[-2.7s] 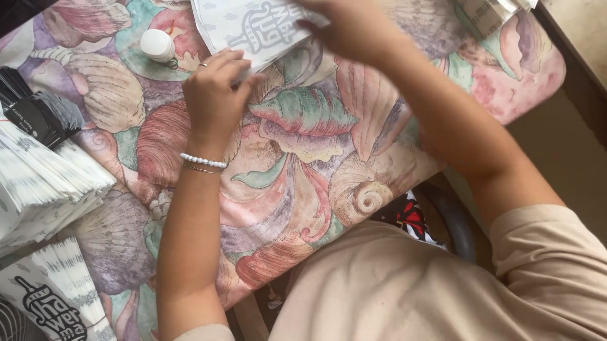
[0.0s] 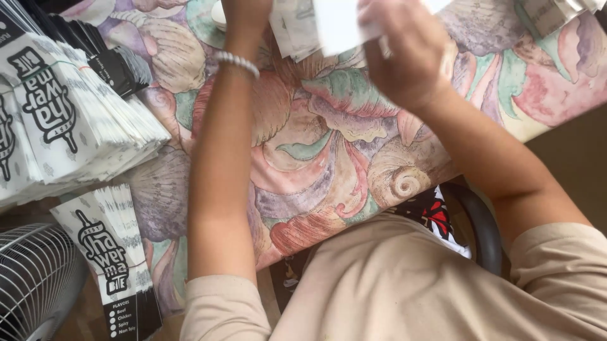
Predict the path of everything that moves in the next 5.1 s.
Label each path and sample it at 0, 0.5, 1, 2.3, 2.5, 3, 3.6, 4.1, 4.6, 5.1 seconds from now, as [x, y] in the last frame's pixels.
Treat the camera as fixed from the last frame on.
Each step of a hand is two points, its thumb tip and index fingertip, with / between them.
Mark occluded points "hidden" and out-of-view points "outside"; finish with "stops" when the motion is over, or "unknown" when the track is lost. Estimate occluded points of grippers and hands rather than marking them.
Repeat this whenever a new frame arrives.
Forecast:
printed shawarma paper wrapper: [346, 17] [342, 5] [355, 69] [370, 91] [367, 94] [356, 87] [368, 183] [357, 173] [353, 176] [352, 176]
left hand: [295, 4]/[287, 11] [290, 21]/[288, 17] [299, 118]/[287, 115] [306, 125]/[306, 109] [309, 124]/[307, 109] [310, 128]/[311, 111] [280, 168]/[260, 126] [298, 129]/[303, 125] [285, 137]/[288, 134] [293, 144]/[288, 139]
right hand: [369, 24]/[349, 25] [406, 23]/outside [416, 62]/[415, 48] [427, 98]/[436, 78] [425, 102]/[432, 81] unknown

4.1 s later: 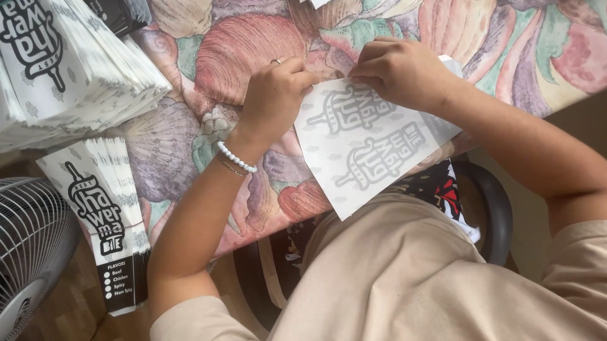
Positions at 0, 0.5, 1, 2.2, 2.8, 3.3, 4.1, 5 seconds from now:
left hand: [314, 84]/[319, 79] [300, 90]/[303, 87] [308, 98]/[303, 92] [316, 112]/[330, 86] [306, 109]/[336, 80] [306, 114]/[341, 77] [310, 111]/[349, 84] [310, 111]/[336, 83]
right hand: [353, 78]/[355, 79] [364, 84]/[339, 79] [364, 84]/[335, 83] [443, 51]/[404, 61] [433, 72]/[388, 75] [427, 73]/[372, 73] [441, 73]/[404, 76] [401, 92]/[386, 83]

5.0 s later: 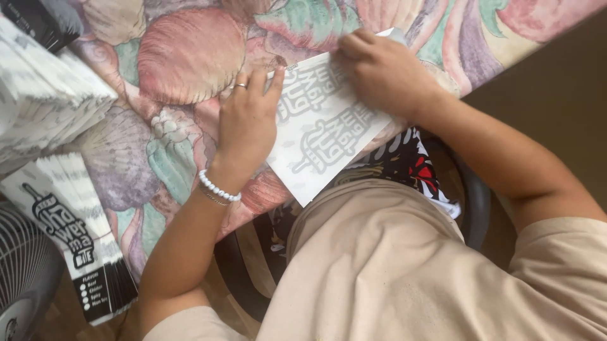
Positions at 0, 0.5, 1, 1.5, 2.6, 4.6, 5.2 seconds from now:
printed shawarma paper wrapper: [321, 114] [325, 113] [324, 111] [325, 112] [327, 114] [341, 63] [326, 58]
left hand: [257, 100]/[279, 68] [264, 98]/[281, 71] [251, 98]/[281, 67] [255, 101]/[284, 67] [322, 89]/[312, 58] [251, 72]/[254, 71] [237, 73]/[240, 68]
right hand: [346, 69]/[332, 61] [300, 77]/[299, 78] [381, 52]/[372, 53] [375, 50]/[369, 51] [385, 35]/[379, 40] unknown

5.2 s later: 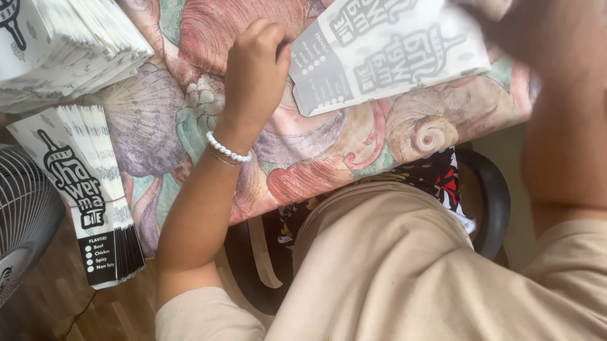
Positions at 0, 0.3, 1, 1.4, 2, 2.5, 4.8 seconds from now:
printed shawarma paper wrapper: [389, 47] [390, 49] [392, 50] [397, 57] [391, 58] [387, 55] [384, 58]
left hand: [287, 45]/[292, 41] [296, 49]/[304, 43] [318, 103]/[323, 97] [315, 101]/[318, 100] [317, 102]/[316, 102] [305, 102]/[319, 102] [309, 105]/[350, 89]
right hand: [436, 35]/[438, 31] [360, 123]/[355, 102] [351, 122]/[355, 98] [352, 95]/[350, 93] [356, 90]/[349, 92] [385, 84]/[377, 82] [435, 42]/[446, 50]

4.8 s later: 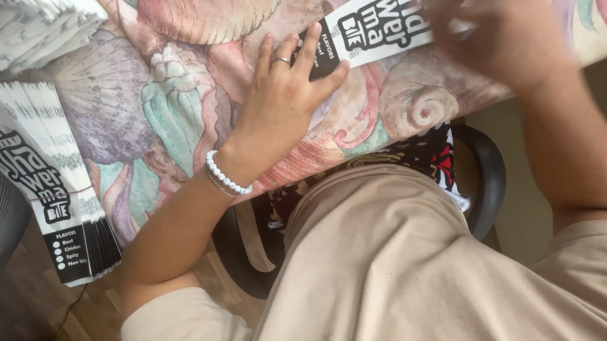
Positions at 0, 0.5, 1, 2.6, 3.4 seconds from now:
printed shawarma paper wrapper: [384, 24] [390, 23] [404, 10] [417, 12] [427, 24]
left hand: [300, 81]/[345, 61] [292, 84]/[340, 69] [299, 77]/[335, 65] [361, 20]/[356, 21] [377, 69]/[402, 32]
right hand: [439, 6]/[451, 16] [476, 45]/[463, 34] [320, 59]/[332, 38] outside [431, 78]/[435, 72]

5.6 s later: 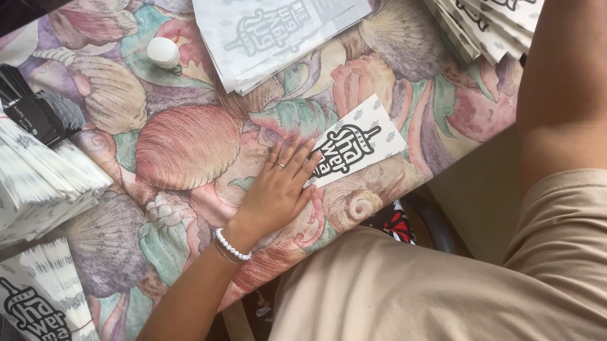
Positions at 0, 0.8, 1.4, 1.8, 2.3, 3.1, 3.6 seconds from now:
printed shawarma paper wrapper: [340, 152] [336, 170] hidden hidden hidden hidden hidden
stack of folded shawarma wrappers: hidden hidden [345, 151] [347, 152] [349, 150] [346, 135] [336, 123]
left hand: [316, 189]/[322, 157] [322, 204]/[280, 173] [321, 197]/[302, 171] [315, 198]/[302, 178] [320, 197]/[303, 169] [383, 171]/[305, 112] [339, 145]/[324, 141]

